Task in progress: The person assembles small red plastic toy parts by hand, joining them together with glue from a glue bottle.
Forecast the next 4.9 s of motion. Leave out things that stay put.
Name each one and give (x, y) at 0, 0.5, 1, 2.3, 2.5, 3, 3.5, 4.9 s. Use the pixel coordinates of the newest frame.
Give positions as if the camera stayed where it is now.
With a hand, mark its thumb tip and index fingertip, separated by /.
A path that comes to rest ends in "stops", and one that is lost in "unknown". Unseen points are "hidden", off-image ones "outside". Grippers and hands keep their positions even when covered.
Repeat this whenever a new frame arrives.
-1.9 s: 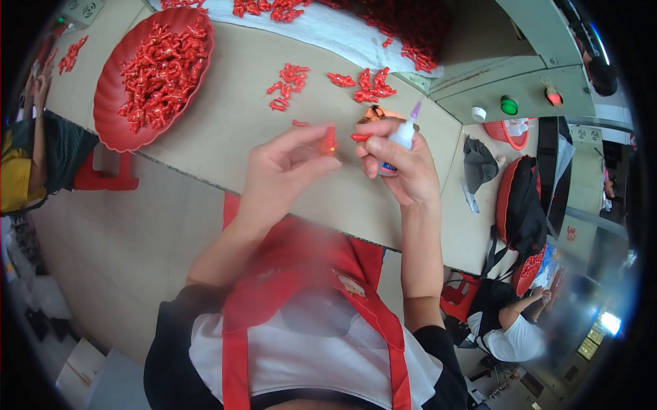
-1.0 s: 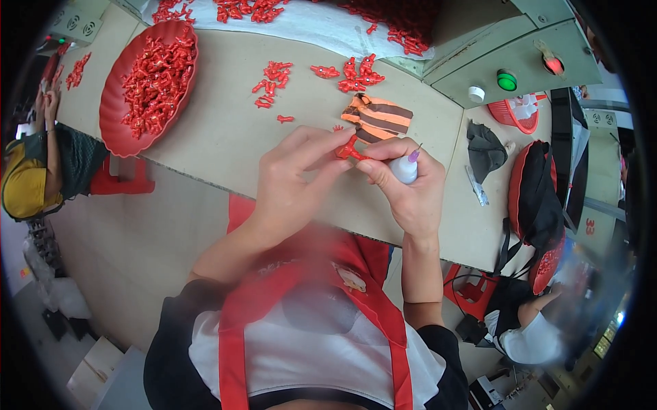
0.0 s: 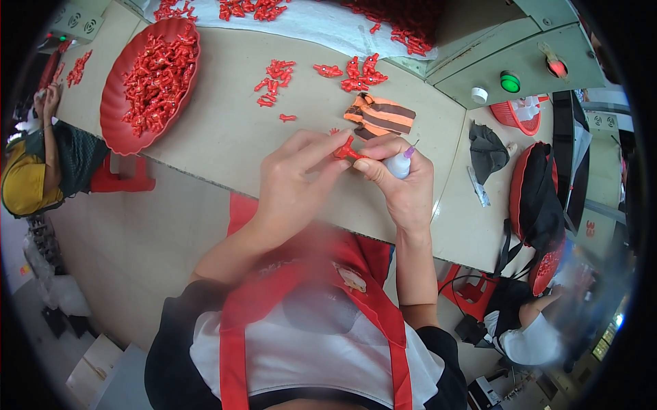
glue bottle with purple nozzle: (398, 165) (393, 167) (390, 167) (356, 201) (355, 198) (371, 194) (400, 187) (405, 153)
orange and brown striped cloth: (380, 116) (380, 116) (380, 116) (380, 116) (380, 116) (380, 116) (380, 116) (350, 147)
small red plastic toy limb: (355, 156) (351, 157) (350, 157) (329, 165) (329, 163) (339, 151) (348, 159) hidden
left hand: (341, 164)/(345, 132) (335, 162)/(343, 133) (334, 160)/(344, 133) (324, 156)/(338, 137) (324, 154)/(337, 137) (312, 142)/(345, 131) (308, 136)/(342, 124) (324, 141)/(343, 127)
right hand: (359, 163)/(365, 156) (354, 166)/(359, 157) (352, 164)/(358, 158) (338, 175)/(348, 175) (336, 172)/(346, 172) (341, 172)/(356, 156) (360, 171)/(377, 150) (365, 150)/(368, 142)

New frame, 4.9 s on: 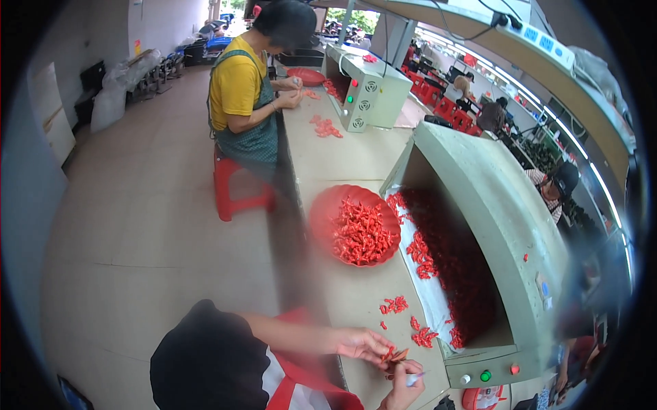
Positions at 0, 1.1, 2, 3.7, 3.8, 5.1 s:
glue bottle with purple nozzle: (413, 380) (429, 405) (433, 409) outside stops
orange and brown striped cloth: (397, 359) (405, 393) (409, 400) stops
red plastic toy body: (389, 356) (375, 381) (376, 380) (409, 370) stops
left hand: (386, 348)/(395, 350) (372, 380)/(379, 381) (373, 376)/(382, 377) (405, 367)/(415, 367) stops
right hand: (397, 367)/(402, 364) (423, 394)/(425, 393) (433, 395)/(436, 396) outside outside outside/(443, 409)

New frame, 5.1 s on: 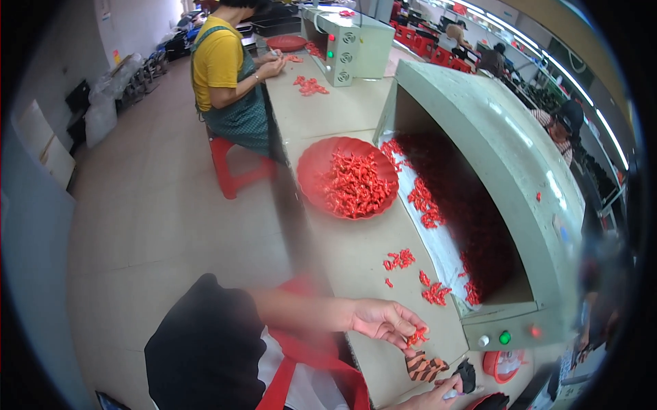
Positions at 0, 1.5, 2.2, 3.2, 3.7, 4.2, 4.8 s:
glue bottle with purple nozzle: (451, 394) (444, 399) (445, 398) (429, 404) (426, 388) (435, 377) (436, 376)
red plastic toy body: (417, 336) (423, 270) hidden hidden hidden hidden hidden
red plastic toy body: hidden hidden hidden hidden hidden (432, 298) (430, 314)
left hand: (410, 330)/(424, 331) (411, 250)/(431, 262) (366, 212)/(374, 196) (429, 225)/(434, 220) (432, 238)/(441, 232) (427, 295)/(437, 293) (424, 312)/(441, 304)
right hand: (457, 377)/(462, 376) (452, 382)/(452, 381) (451, 382)/(451, 380) (432, 386)/(439, 385) (417, 380)/(442, 377) (428, 374)/(444, 371) (429, 374)/(444, 371)

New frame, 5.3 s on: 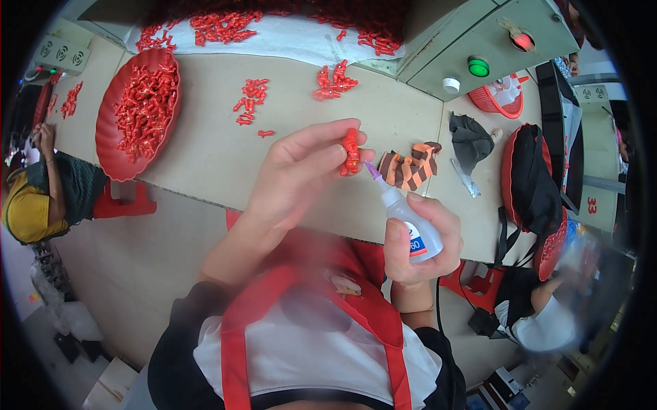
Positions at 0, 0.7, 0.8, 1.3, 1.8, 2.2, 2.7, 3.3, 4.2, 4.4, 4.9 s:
glue bottle with purple nozzle: (413, 228) (409, 226) (409, 224) (406, 223) (407, 225) (409, 192) (347, 35) (379, 157) (384, 195) stops
red plastic toy body: (350, 152) (350, 153) (350, 153) (351, 157) (352, 155) (319, 138) (274, 136) (312, 135) (331, 154) stops
small red plastic toy limb: hidden hidden hidden hidden hidden hidden hidden (324, 143) (340, 165) stops
left hand: (338, 149)/(352, 120) (339, 151)/(351, 123) (339, 152)/(350, 124) (336, 149)/(354, 128) (337, 149)/(355, 128) (310, 138)/(320, 115) (261, 138)/(273, 116) (303, 146)/(310, 123) (324, 165)/(330, 145) (323, 167)/(329, 149) (325, 167)/(333, 144)
right hand: (388, 221)/(418, 196) (386, 215)/(413, 195) (386, 214)/(414, 194) (384, 214)/(410, 193) (382, 217)/(409, 194) (391, 187)/(404, 162) (352, 37)/(351, 24) (329, 152)/(337, 145) (343, 177)/(350, 170) (345, 178)/(352, 171) (345, 177)/(356, 171)

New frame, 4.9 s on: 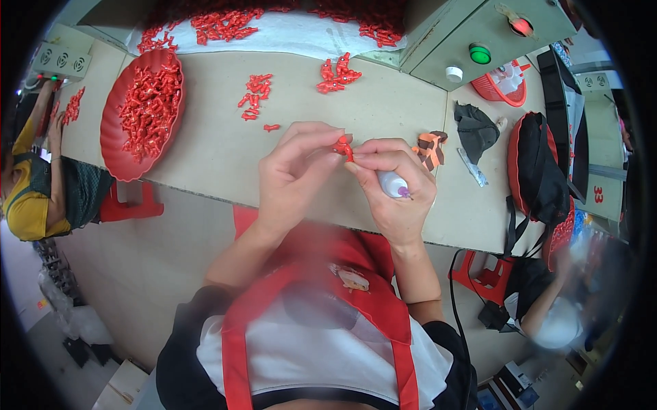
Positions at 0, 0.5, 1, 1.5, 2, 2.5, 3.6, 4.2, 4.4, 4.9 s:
glue bottle with purple nozzle: (392, 183) (389, 217) (387, 225) (406, 172) (410, 163) (404, 160) (393, 199) (395, 209) (391, 206) (437, 181)
orange and brown striped cloth: (429, 150) (429, 150) (429, 150) (429, 150) (429, 150) (429, 150) (372, 149) (372, 165) (366, 180) (411, 151)
red plastic toy body: (342, 146) (341, 165) (339, 171) (344, 171) (345, 166) (345, 173) (347, 165) (353, 171) (350, 173) (350, 166)
small red plastic toy limb: (349, 155) (348, 176) (346, 182) (359, 167) (358, 160) (356, 164) (359, 158) (367, 156) (360, 163) (359, 152)
left hand: (332, 158)/(339, 135) (328, 168)/(337, 170) (327, 179)/(334, 184) (334, 173)/(344, 156) (332, 159)/(345, 147) (333, 169)/(349, 162) (351, 181)/(349, 158) (355, 185)/(353, 160) (350, 188)/(350, 161) (329, 165)/(355, 156)
right hand: (352, 167)/(363, 160) (358, 189)/(361, 187) (353, 192)/(359, 195) (364, 173)/(366, 165) (368, 163)/(366, 157) (366, 164)/(366, 159) (366, 184)/(367, 169) (370, 184)/(375, 175) (376, 185)/(375, 174) (420, 162)/(425, 150)

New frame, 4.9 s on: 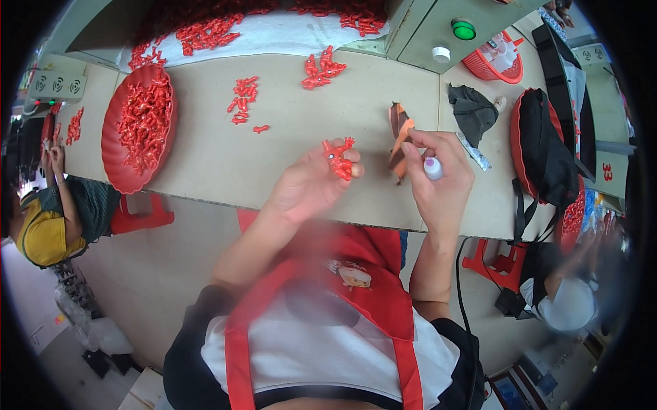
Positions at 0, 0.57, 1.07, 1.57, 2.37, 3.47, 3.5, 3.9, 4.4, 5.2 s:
glue bottle with purple nozzle: (432, 168) (422, 168) (422, 165) (443, 168) (394, 204) (391, 205) (391, 205) (396, 200) (375, 166) (342, 121)
orange and brown striped cloth: (398, 139) (395, 136) (371, 165) (389, 153) (417, 123) stops
red plastic toy body: (338, 160) (339, 157) (340, 154) (343, 146) (326, 137) (325, 138) (325, 138) (327, 138) (284, 138) (262, 152)
left hand: (317, 161)/(343, 149) (320, 155)/(337, 142) (340, 172)/(340, 142) (341, 158)/(343, 135) (333, 155)/(322, 122) (333, 158)/(324, 127) (333, 157)/(323, 127) (334, 159)/(325, 126) (292, 156)/(281, 126) (268, 171)/(261, 145)
right hand: (413, 150)/(417, 137) (402, 154)/(404, 142) (385, 158)/(385, 154) (406, 155)/(408, 141) (371, 197)/(394, 170) (370, 198)/(386, 172) (369, 198)/(386, 173) (373, 195)/(390, 170) (358, 163)/(362, 149) (309, 138)/(303, 132)

